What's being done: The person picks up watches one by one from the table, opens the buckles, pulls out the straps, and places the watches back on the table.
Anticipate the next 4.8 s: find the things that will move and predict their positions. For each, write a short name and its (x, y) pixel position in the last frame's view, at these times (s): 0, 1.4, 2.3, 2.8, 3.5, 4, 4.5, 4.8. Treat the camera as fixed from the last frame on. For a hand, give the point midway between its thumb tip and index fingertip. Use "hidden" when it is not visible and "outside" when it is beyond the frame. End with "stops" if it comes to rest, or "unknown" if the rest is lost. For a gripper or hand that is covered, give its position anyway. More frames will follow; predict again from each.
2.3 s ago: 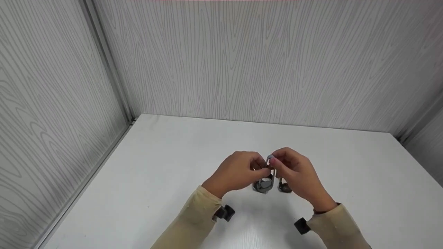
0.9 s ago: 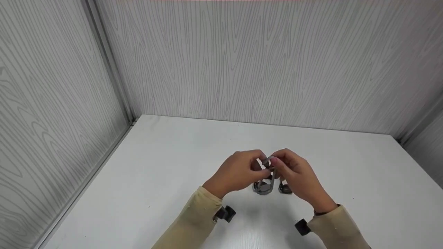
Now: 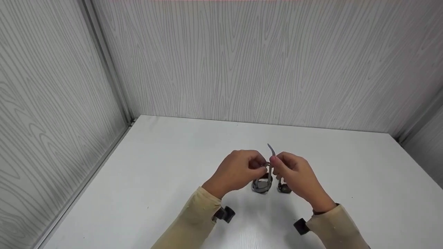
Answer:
light gray wristwatch: (264, 180) (261, 177) (261, 181) (256, 184) (262, 181) (263, 181) (263, 177) (263, 174)
left hand: (263, 166) (263, 165) (265, 167) (264, 168) (267, 167) (265, 166) (269, 160) (266, 157)

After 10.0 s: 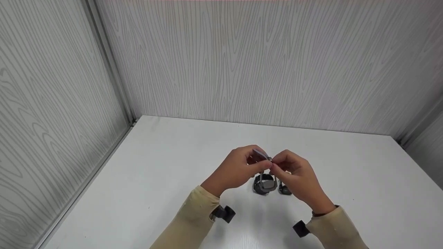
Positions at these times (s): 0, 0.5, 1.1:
left hand: (268, 159) (265, 155) (257, 143)

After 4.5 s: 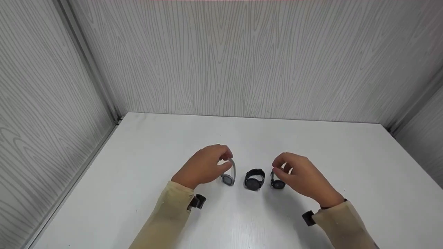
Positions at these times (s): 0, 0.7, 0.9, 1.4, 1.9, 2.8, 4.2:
large black wristwatch: (254, 180) (254, 180) (254, 180) (255, 180) (261, 160) (257, 166) (256, 160)
left hand: (228, 159) (228, 165) (228, 166) (229, 165) (239, 152) (250, 160) (250, 154)
right hand: (271, 167) (261, 178) (260, 179) (259, 181) (266, 167) (264, 168) (256, 155)

